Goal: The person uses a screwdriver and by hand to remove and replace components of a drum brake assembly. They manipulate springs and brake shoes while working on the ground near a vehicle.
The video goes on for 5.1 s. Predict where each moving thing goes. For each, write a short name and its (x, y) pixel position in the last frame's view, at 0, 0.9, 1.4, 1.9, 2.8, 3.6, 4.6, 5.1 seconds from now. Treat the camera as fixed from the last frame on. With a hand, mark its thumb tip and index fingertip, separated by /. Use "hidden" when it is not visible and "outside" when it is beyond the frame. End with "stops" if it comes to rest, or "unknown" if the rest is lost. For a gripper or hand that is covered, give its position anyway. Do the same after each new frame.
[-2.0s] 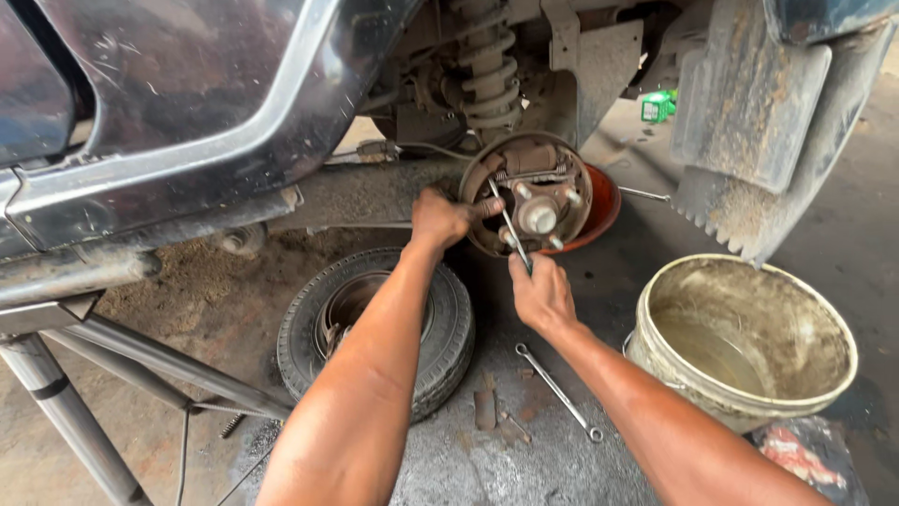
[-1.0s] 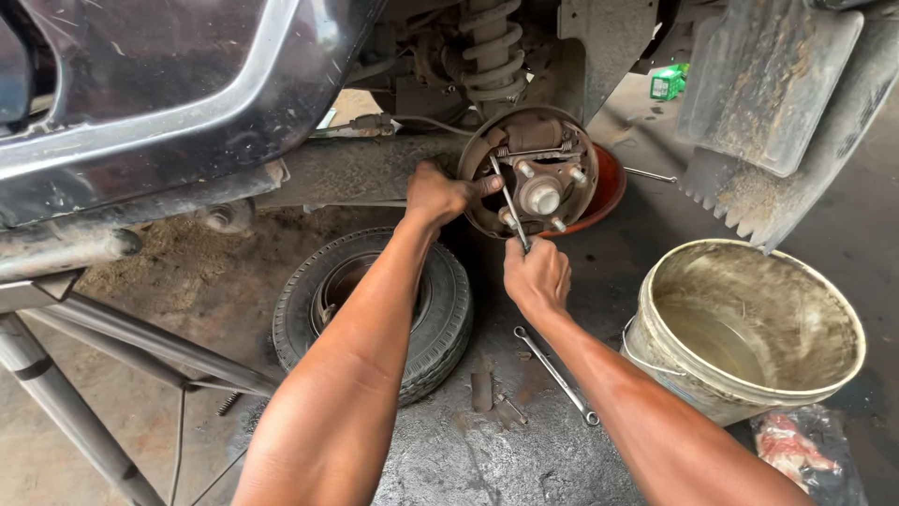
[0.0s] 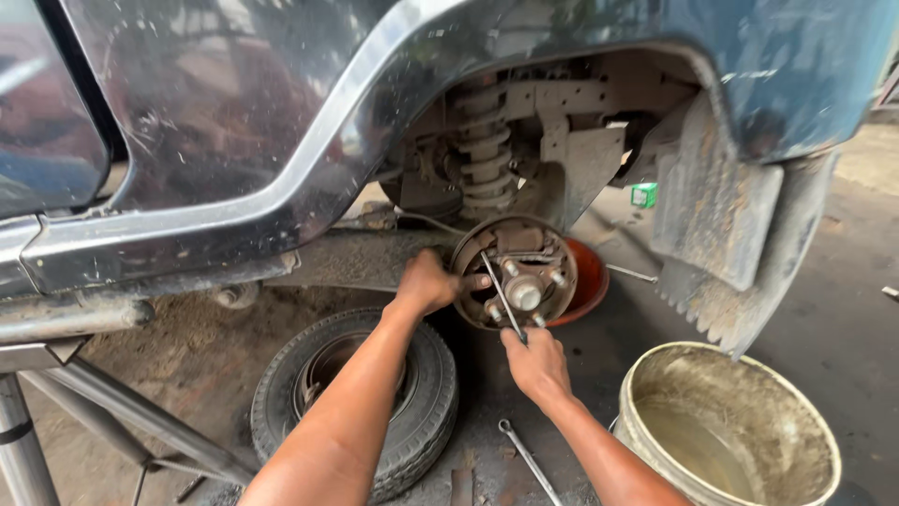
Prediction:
green-handled flathead screwdriver: (507, 306) (511, 310) (527, 310) (515, 311) (518, 313) (526, 320) stops
left hand: (486, 284)/(441, 267) (463, 271)/(444, 260) (465, 269)/(445, 256) (478, 271)/(462, 256) (485, 273)/(471, 256) (490, 271)/(471, 247) (491, 263)/(469, 252) (492, 262)/(466, 252)
right hand: (505, 329)/(515, 336) (511, 329)/(515, 326) (530, 328)/(534, 327) (517, 331)/(520, 333) stops

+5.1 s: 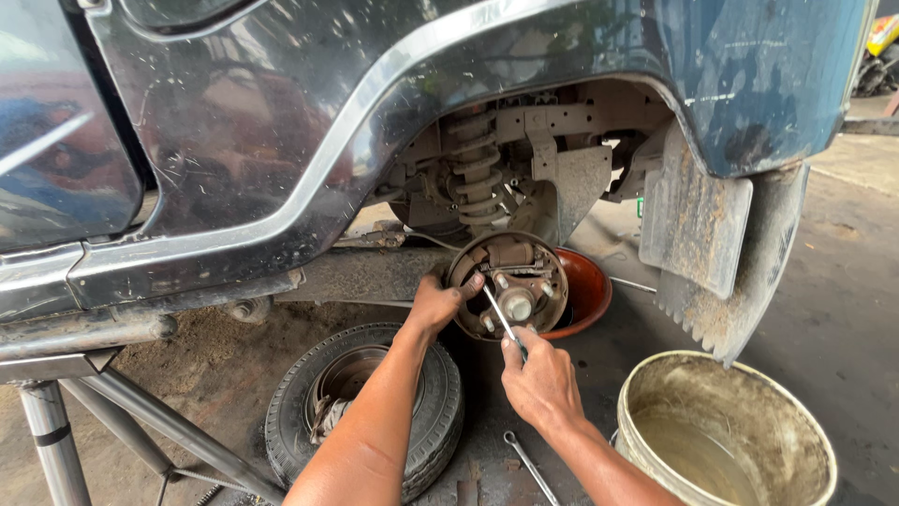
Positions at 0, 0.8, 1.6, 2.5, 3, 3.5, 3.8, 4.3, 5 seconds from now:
green-handled flathead screwdriver: (508, 330) (493, 324) (475, 323) (469, 318) (466, 319) (472, 320) (475, 321) (480, 323) (471, 299)
left hand: (483, 276)/(461, 267) (462, 247)/(441, 267) (461, 252)/(447, 276) (462, 249)/(448, 273) (461, 246)/(448, 271) (461, 248)/(448, 271) (464, 247)/(449, 269) (461, 249)/(441, 273) (460, 239)/(436, 271)
right hand: (509, 342)/(509, 339) (496, 342)/(490, 339) (449, 344)/(466, 347) (440, 342)/(457, 349) (430, 328)/(451, 334) (420, 328)/(441, 334) (413, 330)/(434, 338) (470, 343)/(470, 348) (456, 314)/(447, 325)

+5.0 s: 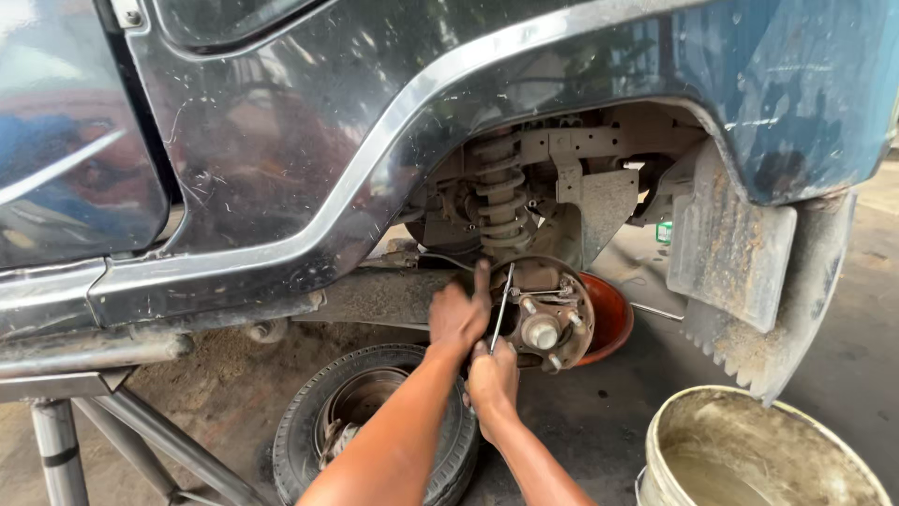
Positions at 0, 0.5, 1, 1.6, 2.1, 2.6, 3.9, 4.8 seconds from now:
green-handled flathead screwdriver: (497, 326) (500, 362) (576, 347) (590, 288) (591, 277) (607, 278) (614, 287) (598, 294)
curved rusty brake shoe: (497, 304) (488, 318) (493, 323) (510, 314) (516, 302) (521, 290) (496, 313) (491, 338)
rusty brake shoe with lever and strut: (583, 318) (583, 318) (583, 318) (588, 323) (588, 322) (591, 323) (597, 332) (595, 333)
left hand: (486, 264)/(459, 295) (471, 337)/(462, 336) (486, 329)/(471, 319) (507, 315)/(514, 289) (538, 294)/(543, 261) (526, 278)/(523, 261) (509, 315)/(507, 310) (500, 329)/(460, 319)
right hand: (481, 341)/(471, 352) (490, 393)/(501, 397) (624, 377)/(614, 350) (586, 316)/(597, 302) (589, 313)/(595, 298) (592, 315)/(597, 307) (605, 322)/(609, 306) (597, 312)/(609, 296)

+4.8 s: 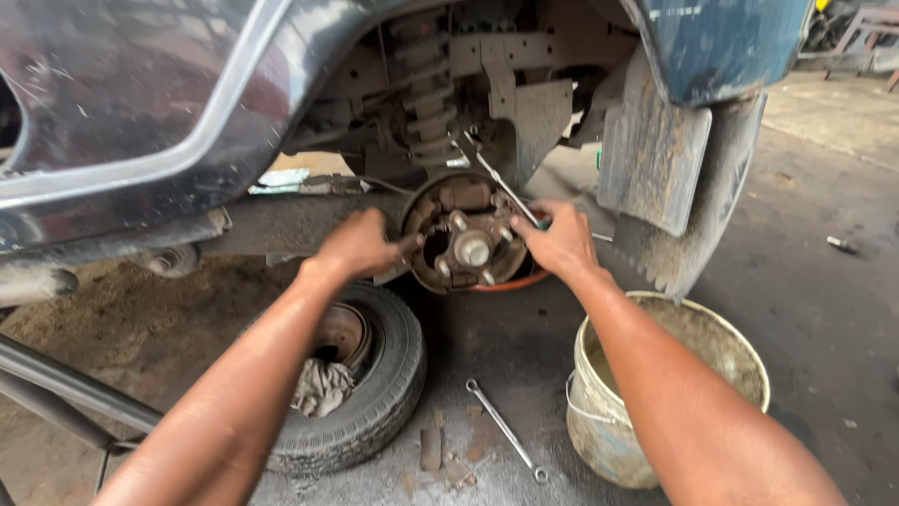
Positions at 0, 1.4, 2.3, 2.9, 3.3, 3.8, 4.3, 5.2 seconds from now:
green-handled flathead screwdriver: (518, 202) (540, 199) (416, 311) (382, 347) (390, 345) (381, 345) (383, 340) (402, 340)
curved rusty brake shoe: (412, 253) (370, 287) (397, 373) (393, 384) (389, 399) (386, 400) (387, 397) (370, 395)
left hand: (420, 242)/(380, 237) (359, 260)/(342, 244) (393, 339)/(396, 342) (384, 322)/(381, 345) (383, 348)/(399, 340) (379, 340)/(397, 343) (378, 338)/(396, 336) (356, 336)/(370, 344)
right hand: (516, 220)/(530, 205) (534, 230)/(534, 212) (412, 335)/(417, 329) (392, 359)/(399, 362) (396, 366)/(401, 353) (384, 365)/(388, 347) (384, 360)/(386, 347) (387, 355)/(399, 356)

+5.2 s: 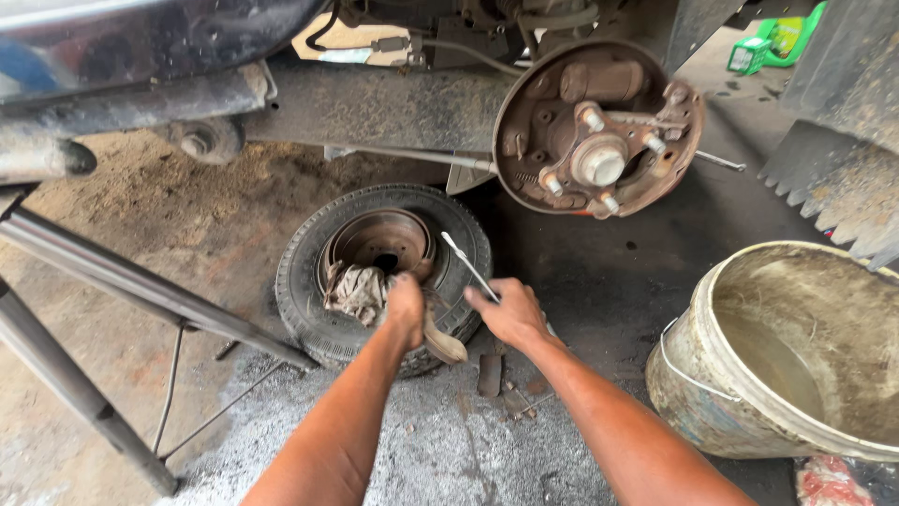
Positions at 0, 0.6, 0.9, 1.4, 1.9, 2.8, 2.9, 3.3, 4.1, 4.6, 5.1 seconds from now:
green-handled flathead screwdriver: (480, 280) (397, 399) (383, 416) (472, 360) (558, 307) (533, 335) (523, 328) (488, 324) (524, 327) (539, 334) (562, 346)
curved rusty brake shoe: (434, 335) (352, 380) (365, 375) (403, 358) (505, 352) (436, 348) (430, 352) (407, 360) (426, 346) (506, 350) (442, 369)
left hand: (424, 267)/(437, 278) (354, 303)/(347, 322) (361, 299)/(355, 318) (402, 284)/(406, 300) (496, 286)/(510, 311) (426, 279)/(430, 295) (430, 285)/(430, 302) (414, 294)/(409, 308) (424, 278)/(423, 296) (485, 291)/(501, 302) (463, 368)/(452, 374)
right hand: (462, 296)/(474, 297) (408, 413)/(406, 396) (398, 417)/(405, 403) (500, 371)/(495, 361) (531, 315)/(531, 318) (527, 351)/(530, 350) (516, 343)/(520, 340) (478, 347)/(499, 336) (525, 349)/(534, 341) (517, 347)/(529, 359) (541, 361)/(541, 362)

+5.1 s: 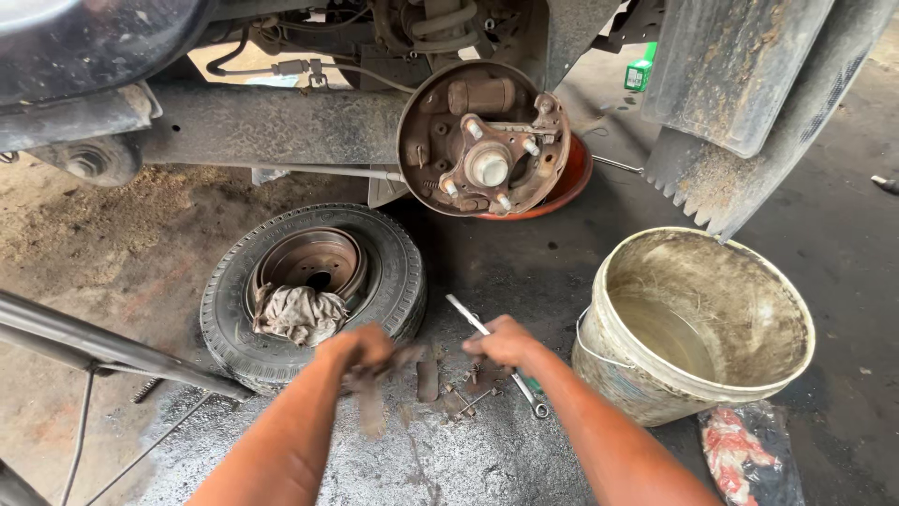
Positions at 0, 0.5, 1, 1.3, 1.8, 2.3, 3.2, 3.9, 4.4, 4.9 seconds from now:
green-handled flathead screwdriver: (485, 332) (538, 270) (614, 156) (586, 167) (578, 154) (583, 151) (590, 187) (604, 192) (608, 150) (634, 154)
rusty brake shoe with lever and strut: (549, 159) (549, 159) (549, 159) (551, 163) (547, 163) (550, 163) (557, 189) (560, 201) (560, 181) (570, 185)
left hand: (399, 364)/(389, 371) (411, 255)/(407, 261) (459, 184)/(446, 174) (469, 149)/(433, 119) (467, 141)/(462, 136) (473, 105)/(468, 118) (487, 90)/(499, 119) (425, 139)/(417, 142) (433, 207)/(428, 159) (435, 209)/(431, 155)
right hand: (466, 348)/(468, 349) (517, 276)/(516, 280) (561, 181)/(580, 155) (544, 170)/(559, 156) (545, 172)/(550, 153) (550, 167)/(551, 163) (556, 201)/(558, 197) (570, 203)/(577, 202) (579, 164)/(586, 170) (589, 185)/(586, 162)

